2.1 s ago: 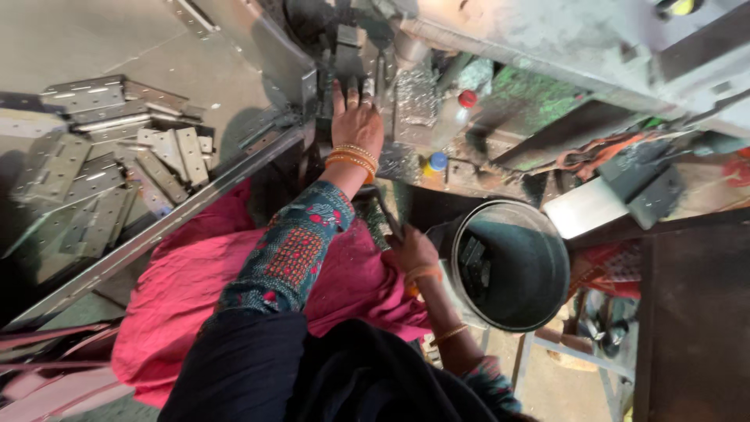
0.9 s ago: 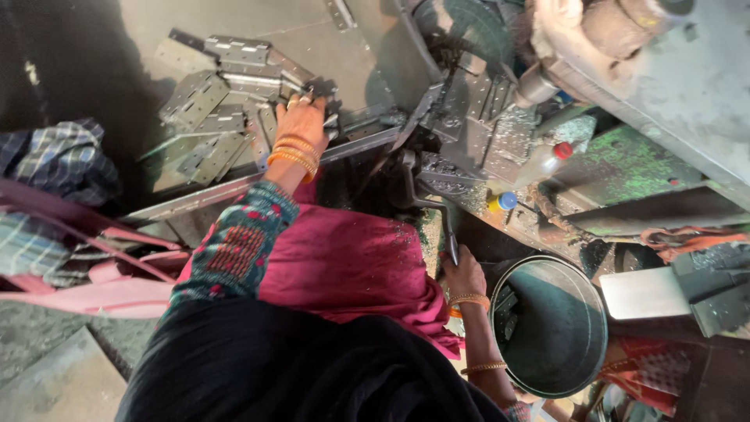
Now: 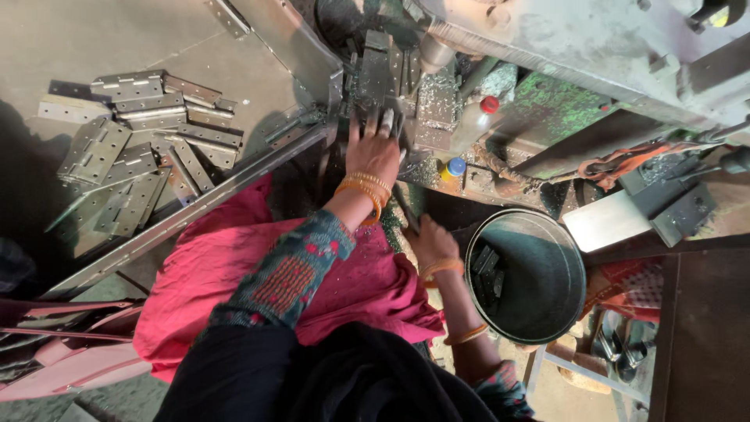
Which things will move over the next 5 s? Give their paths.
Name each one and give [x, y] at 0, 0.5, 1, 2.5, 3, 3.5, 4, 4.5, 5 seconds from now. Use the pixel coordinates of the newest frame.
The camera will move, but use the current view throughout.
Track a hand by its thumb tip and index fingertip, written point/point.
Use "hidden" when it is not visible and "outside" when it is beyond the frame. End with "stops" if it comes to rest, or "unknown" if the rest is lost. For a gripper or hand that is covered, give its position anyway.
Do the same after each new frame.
small stack of steel hinges: [384, 122] [391, 106] [391, 103] [387, 125] [391, 121] [394, 113] [389, 115] [389, 106] [390, 103]
left hand: [390, 145]/[397, 119] [397, 132]/[395, 122] [396, 125]/[394, 115] [393, 149]/[391, 136] [402, 138]/[397, 117] [395, 131]/[392, 115] [394, 139]/[391, 125] [391, 138]/[393, 118] [389, 131]/[390, 121]
right hand: [402, 228]/[422, 231] [398, 235]/[414, 238] [398, 234]/[412, 234] [404, 211]/[422, 210] [406, 215]/[419, 212] [404, 216]/[420, 214] [403, 227]/[419, 231] stops

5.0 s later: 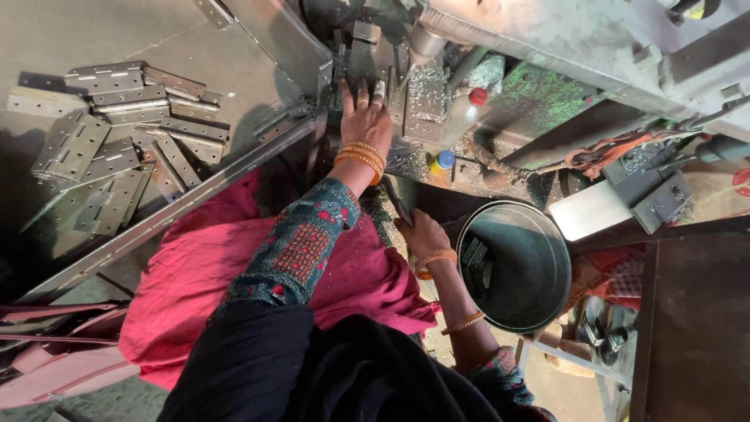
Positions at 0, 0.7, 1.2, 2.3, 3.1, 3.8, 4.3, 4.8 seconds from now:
dark metal lever handle: [400, 207] [403, 193] [401, 197] [399, 208] [400, 197] [394, 212] [400, 181] [399, 176]
small stack of steel hinges: [381, 94] [385, 78] [384, 81] [387, 81] [385, 85] [389, 65] [357, 66] [275, 99]
left hand: [380, 121]/[380, 112] [386, 102]/[385, 91] [387, 102]/[387, 90] [383, 107]/[387, 87] [382, 108]/[379, 90] [387, 96]/[385, 89] [370, 97]/[368, 78] [283, 124]/[276, 103]
right hand: [395, 218]/[409, 223] [400, 209]/[419, 214] [400, 211]/[416, 218] [395, 219]/[411, 223] [399, 210]/[414, 213] [393, 221]/[406, 218] [405, 187]/[421, 187] [405, 188]/[420, 186]

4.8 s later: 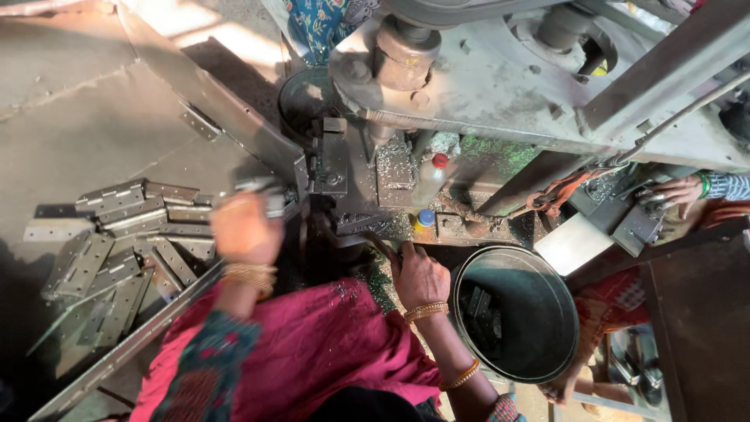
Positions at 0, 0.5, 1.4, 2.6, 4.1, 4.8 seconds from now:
dark metal lever handle: [384, 247] [385, 247] [390, 263] [405, 271] [388, 267] [389, 264]
bunch of steel hinges: [170, 264] [194, 212] [183, 222] [341, 277] [356, 167] [357, 160]
left hand: [272, 217]/[263, 201] [216, 247]/[193, 231] [203, 252]/[174, 235] [330, 284]/[328, 257] [366, 192]/[361, 188] [363, 184]/[360, 181]
right hand: [391, 258]/[406, 253] [385, 258]/[401, 251] [385, 290]/[397, 272] [362, 296]/[367, 260] [388, 288]/[400, 290] [390, 285]/[405, 289]

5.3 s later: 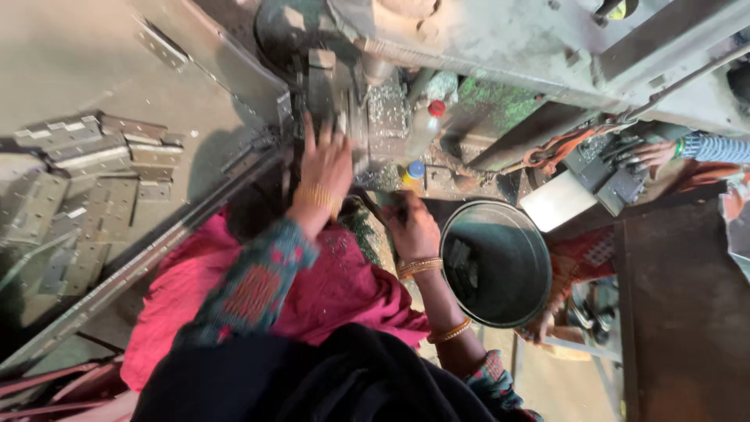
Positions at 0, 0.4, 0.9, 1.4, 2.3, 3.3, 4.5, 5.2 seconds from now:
bunch of steel hinges: [342, 127] [360, 103] [351, 126] [345, 113] [344, 87] [223, 135] [338, 130] [346, 111]
left hand: [348, 150]/[345, 131] [378, 130]/[375, 124] [355, 145]/[349, 134] [354, 142]/[351, 141] [346, 122]/[351, 113] [256, 147]/[236, 129] [354, 163]/[345, 151] [352, 140]/[350, 139]
right hand: [388, 215]/[400, 198] [390, 208]/[391, 200] [386, 209]/[393, 200] [378, 231]/[392, 231] [379, 229]/[393, 228] [389, 196]/[407, 191] [382, 202]/[395, 195] [376, 229]/[392, 230]

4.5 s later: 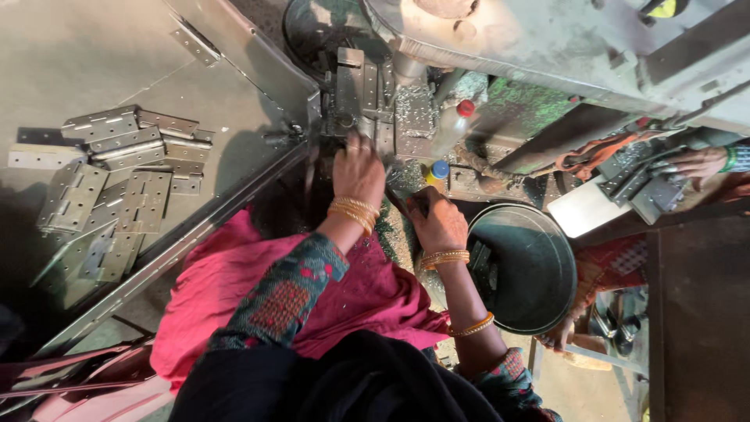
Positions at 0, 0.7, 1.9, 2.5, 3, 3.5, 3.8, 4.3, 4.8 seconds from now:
dark metal lever handle: [401, 206] [401, 208] [400, 212] [411, 207] [402, 212] [397, 227] [400, 207] [399, 225] [401, 223]
bunch of steel hinges: [366, 129] [373, 110] [371, 107] [377, 114] [374, 111] [376, 117] [377, 96] [379, 87] [380, 89]
left hand: [380, 163]/[371, 151] [379, 139]/[377, 138] [376, 131]/[375, 114] [388, 141]/[381, 130] [391, 137]/[381, 138] [386, 147]/[376, 134] [385, 135]/[380, 132] [386, 123]/[380, 119] [384, 139]/[375, 132]
right hand: [408, 204]/[421, 197] [399, 229]/[415, 230] [410, 216]/[423, 204] [420, 187]/[427, 182] [403, 217]/[419, 212] [395, 239]/[405, 242] [404, 227]/[416, 231] [399, 233]/[415, 233] [397, 235]/[412, 237]

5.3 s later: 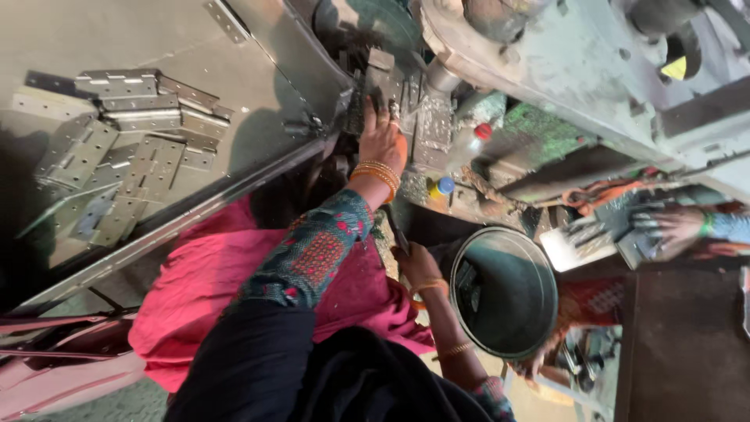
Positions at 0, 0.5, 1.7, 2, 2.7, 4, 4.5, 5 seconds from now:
dark metal lever handle: [397, 233] [403, 234] [406, 211] [409, 217] [401, 225] [395, 236] [409, 205] [414, 211]
handful of steel hinges: [142, 113] [142, 113] [268, 132] [397, 138] [397, 119] [405, 90] [393, 134] [388, 136]
left hand: [395, 148]/[396, 129] [394, 131]/[395, 118] [266, 134]/[260, 117] [398, 166]/[394, 162] [399, 148]/[389, 132] [403, 123]/[397, 110] [391, 160]/[405, 145] [385, 179]/[381, 172]
right hand: [395, 249]/[405, 249] [403, 252]/[413, 244] [410, 220]/[429, 216] [409, 230]/[427, 221] [394, 242]/[409, 239] [394, 249]/[407, 252] [428, 193]/[439, 189] [421, 195]/[431, 192]

